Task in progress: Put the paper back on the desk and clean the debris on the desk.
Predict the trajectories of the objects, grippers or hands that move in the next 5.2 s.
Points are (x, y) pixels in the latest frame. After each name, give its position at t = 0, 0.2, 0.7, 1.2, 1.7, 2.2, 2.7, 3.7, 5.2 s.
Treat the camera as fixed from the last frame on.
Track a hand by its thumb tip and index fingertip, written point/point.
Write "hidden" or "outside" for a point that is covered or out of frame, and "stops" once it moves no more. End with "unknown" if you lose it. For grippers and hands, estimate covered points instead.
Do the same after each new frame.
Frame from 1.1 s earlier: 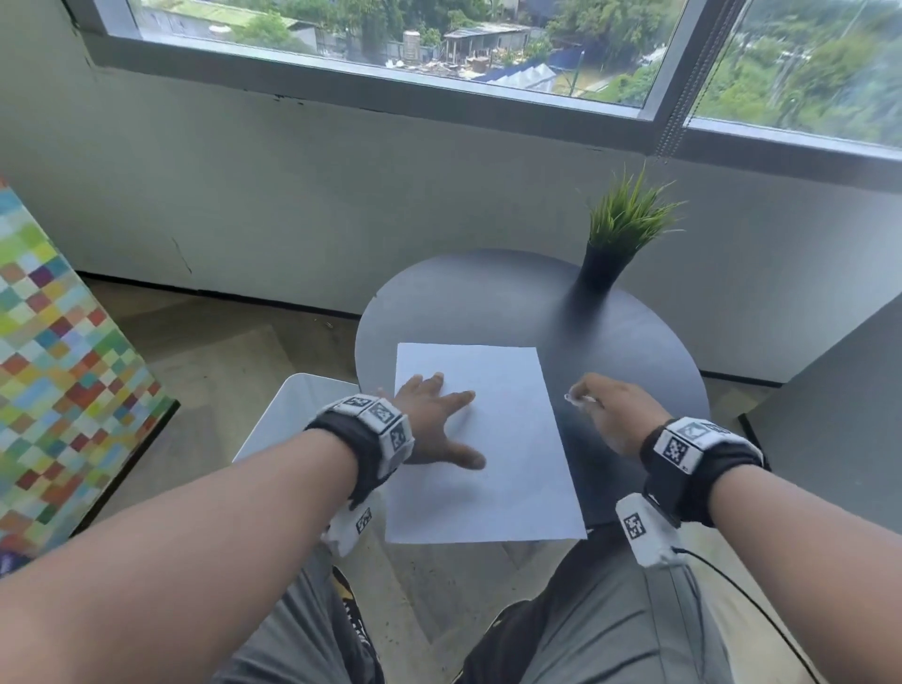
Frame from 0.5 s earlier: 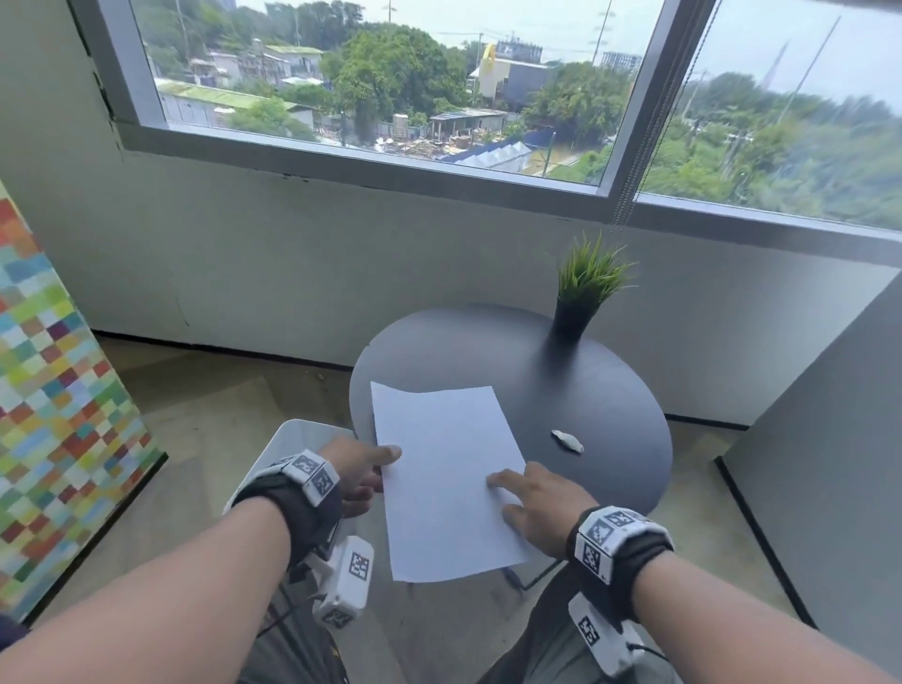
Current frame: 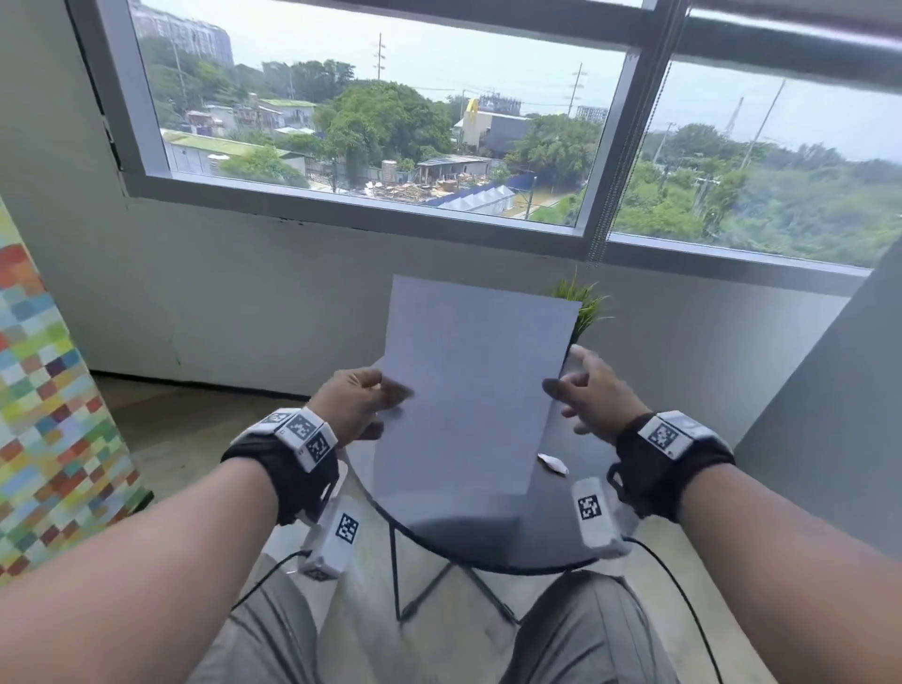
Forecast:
white sheet of paper: (469, 392) (484, 361) (475, 403) (491, 361) (470, 374) (476, 377) stops
small white eraser: (552, 464) (552, 464) (552, 464) (549, 452) (547, 442) (532, 422) (519, 403) stops
left hand: (406, 389)/(410, 394) (411, 362)/(417, 367) (410, 412)/(413, 414) (462, 452)/(469, 401) (451, 415)/(446, 402) (429, 396)/(423, 372) (439, 473)/(440, 454) (485, 490)/(471, 479) (402, 457)/(391, 438)
right hand: (545, 381)/(563, 351) (554, 360)/(556, 366) (548, 403)/(540, 410) (529, 389)/(530, 392) (546, 437)/(537, 433) (504, 396)/(503, 392) (461, 440)/(456, 423) (495, 513)/(497, 472) (434, 529)/(463, 485)

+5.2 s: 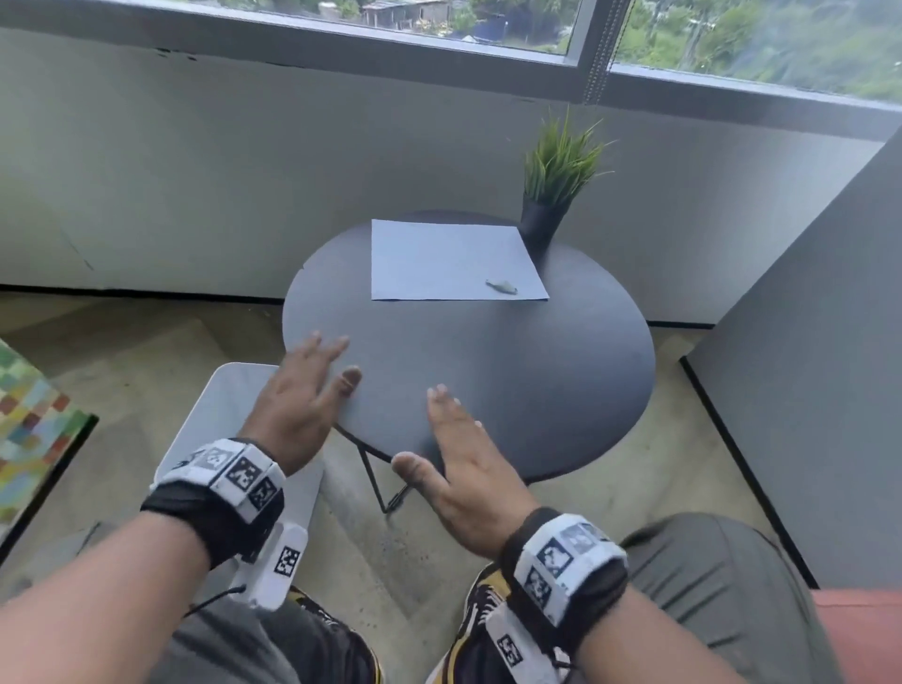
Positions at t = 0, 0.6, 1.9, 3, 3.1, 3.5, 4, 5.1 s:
white plastic waste bin: (237, 430) (248, 453) (282, 461) (284, 447) (286, 443) (288, 440) (275, 437) (281, 428)
left hand: (358, 365)/(345, 340) (217, 445)/(195, 452) (217, 441)/(230, 453) (223, 424)/(239, 433) (223, 421)/(240, 433) (225, 422)/(237, 435) (230, 419)/(241, 433) (250, 443)/(258, 444)
right hand: (406, 450)/(440, 390) (432, 391)/(472, 362) (349, 415)/(393, 358) (453, 347)/(506, 338) (446, 356)/(506, 359) (391, 355)/(428, 317) (237, 522)/(258, 428) (212, 525)/(217, 445)

